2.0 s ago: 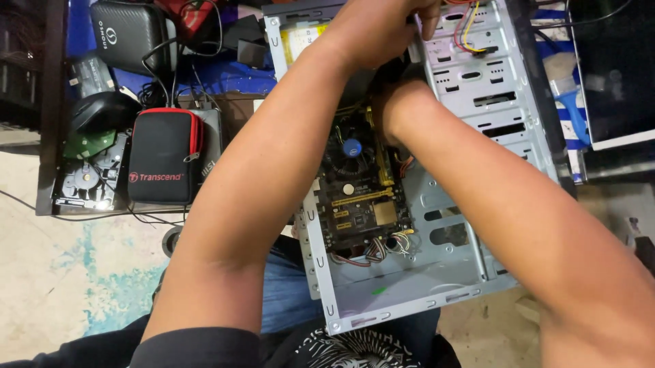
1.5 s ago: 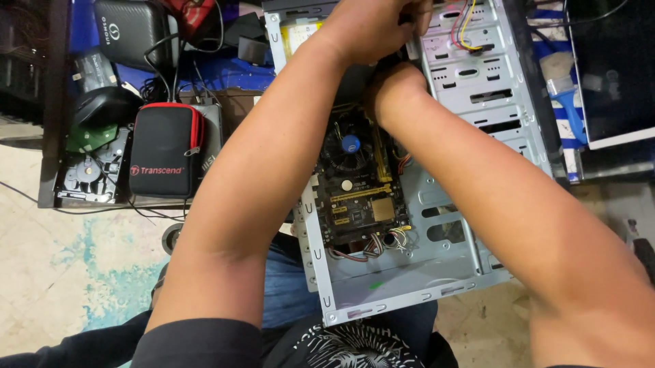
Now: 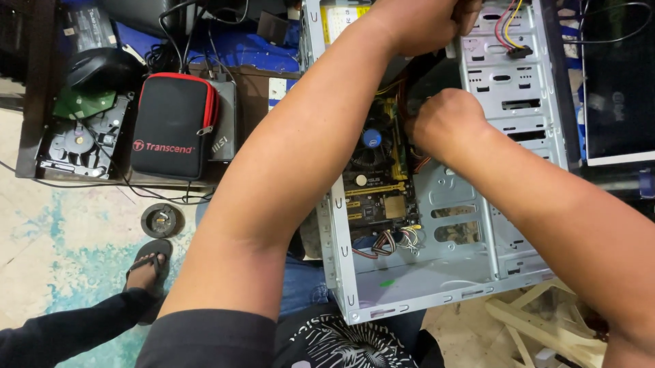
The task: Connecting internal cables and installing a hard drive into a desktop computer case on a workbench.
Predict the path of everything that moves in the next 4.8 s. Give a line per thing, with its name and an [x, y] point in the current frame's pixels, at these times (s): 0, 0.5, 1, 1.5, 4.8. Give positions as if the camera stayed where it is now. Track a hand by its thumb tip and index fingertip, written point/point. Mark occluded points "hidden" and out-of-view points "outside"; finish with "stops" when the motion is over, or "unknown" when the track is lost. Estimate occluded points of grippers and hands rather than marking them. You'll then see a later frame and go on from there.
right hand: [433, 129]/[427, 141] [419, 124]/[415, 118] [419, 116]/[408, 104] [419, 120]/[414, 120] [404, 104]/[402, 99]

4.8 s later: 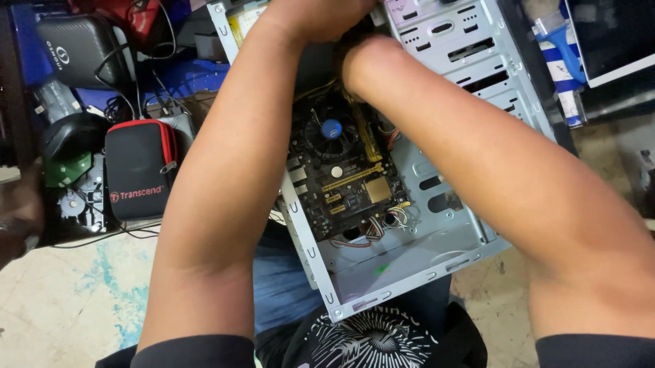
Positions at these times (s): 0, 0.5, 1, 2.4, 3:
multicoloured motherboard power cable bundle: [389, 133] [387, 135] [387, 149] [381, 141] [383, 142]
right hand: [351, 85]/[352, 80] [358, 92]/[353, 69] [392, 125]/[374, 121] [426, 5]/outside [432, 11]/[436, 2]

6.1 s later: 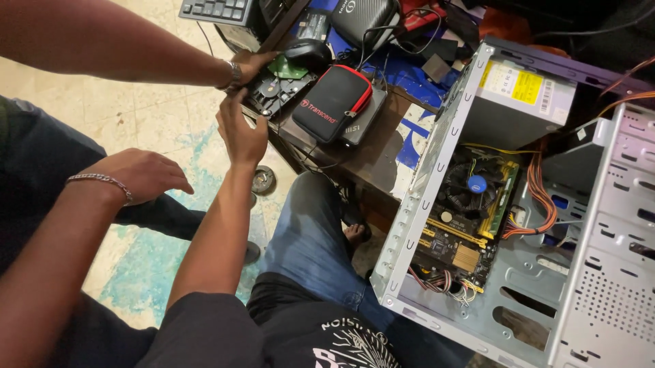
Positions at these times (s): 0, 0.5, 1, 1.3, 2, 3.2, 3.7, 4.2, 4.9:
3.5-inch hard drive with green circuit board: [278, 87] [283, 94] [274, 90] [264, 88] [328, 19] outside [592, 214] [497, 246] [536, 237]
left hand: [260, 120]/[244, 92] [283, 133]/[263, 108] [290, 113]/[252, 83] [280, 107]/[239, 69] [292, 61]/[353, 12] [605, 48]/outside [552, 258]/[578, 169] [455, 299]/[522, 211] [510, 276]/[557, 205]

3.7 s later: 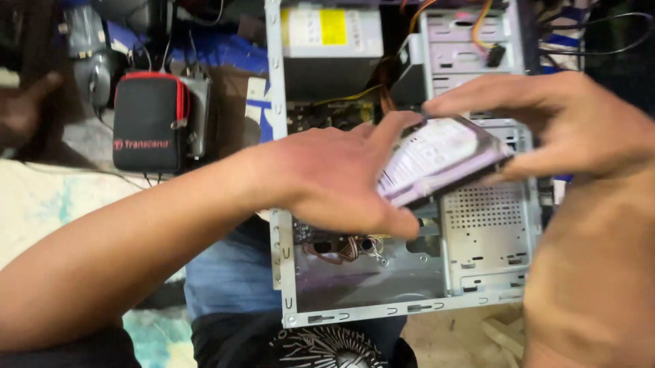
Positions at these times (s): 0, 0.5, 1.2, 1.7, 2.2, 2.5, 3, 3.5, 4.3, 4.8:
3.5-inch hard drive with green circuit board: [442, 158] [389, 214] [418, 176] [419, 179] hidden hidden hidden hidden hidden hidden
left hand: [418, 232]/[417, 113] [372, 278]/[396, 163] [414, 219]/[427, 135] [444, 209]/[450, 121] [442, 180]/[428, 161] [441, 173]/[443, 150] [447, 165]/[430, 150] [445, 167]/[445, 133] [431, 163]/[410, 145] [417, 153]/[395, 148]
right hand: [483, 176]/[443, 111] [512, 116]/[466, 45] [475, 103]/[451, 40] [472, 105]/[452, 40] [477, 104]/[456, 41] [475, 100]/[452, 42] [472, 101]/[451, 42] [469, 108]/[452, 39] [509, 149]/[478, 70] [509, 150]/[474, 74]

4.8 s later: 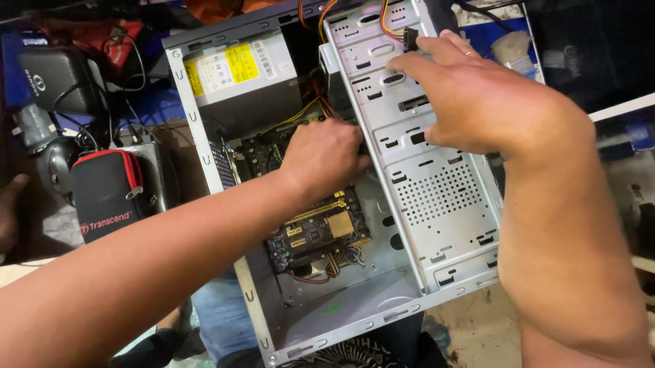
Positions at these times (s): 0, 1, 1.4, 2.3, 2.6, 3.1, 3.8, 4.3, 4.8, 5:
left hand: [369, 155]/[348, 155] [369, 160]/[345, 154] [366, 159]/[343, 154] [363, 151]/[341, 158] [368, 160]/[344, 165] [372, 165]/[352, 157] [370, 164]/[350, 161] [369, 151]/[368, 131] [370, 144]/[386, 149] [372, 160]/[383, 159]
right hand: [449, 131]/[393, 65] [457, 105]/[401, 71] [462, 122]/[396, 80] [479, 112]/[407, 73] [479, 96]/[415, 59] [443, 100]/[410, 49] [439, 127]/[409, 60] [437, 126]/[410, 60] [440, 126]/[415, 59] [438, 129]/[417, 59]

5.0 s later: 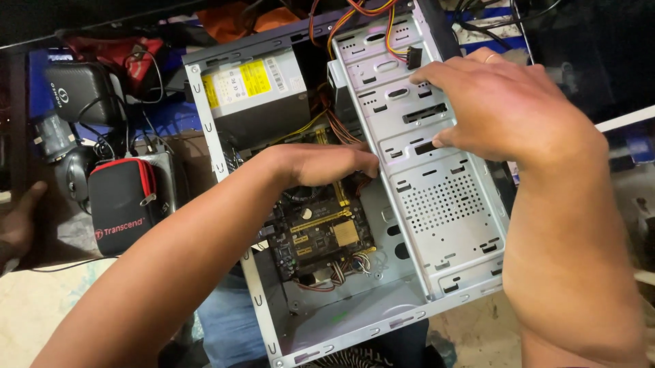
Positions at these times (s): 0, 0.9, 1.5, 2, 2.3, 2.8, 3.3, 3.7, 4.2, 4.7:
left hand: [374, 171]/[385, 172] [374, 168]/[374, 172] [371, 166]/[378, 168] [375, 154]/[380, 166] [373, 151]/[380, 167] [368, 151]/[388, 141] [359, 175]/[384, 146] [367, 173]/[345, 162] [371, 166]/[360, 152] [372, 164]/[337, 160]
right hand: [437, 143]/[417, 78] [444, 141]/[411, 85] [434, 165]/[425, 152] [433, 168]/[420, 149] [437, 164]/[422, 150] [441, 161]/[436, 161] [441, 164]/[441, 166] [444, 162]/[446, 167] [424, 24]/[432, 34] [363, 88]/[369, 71]

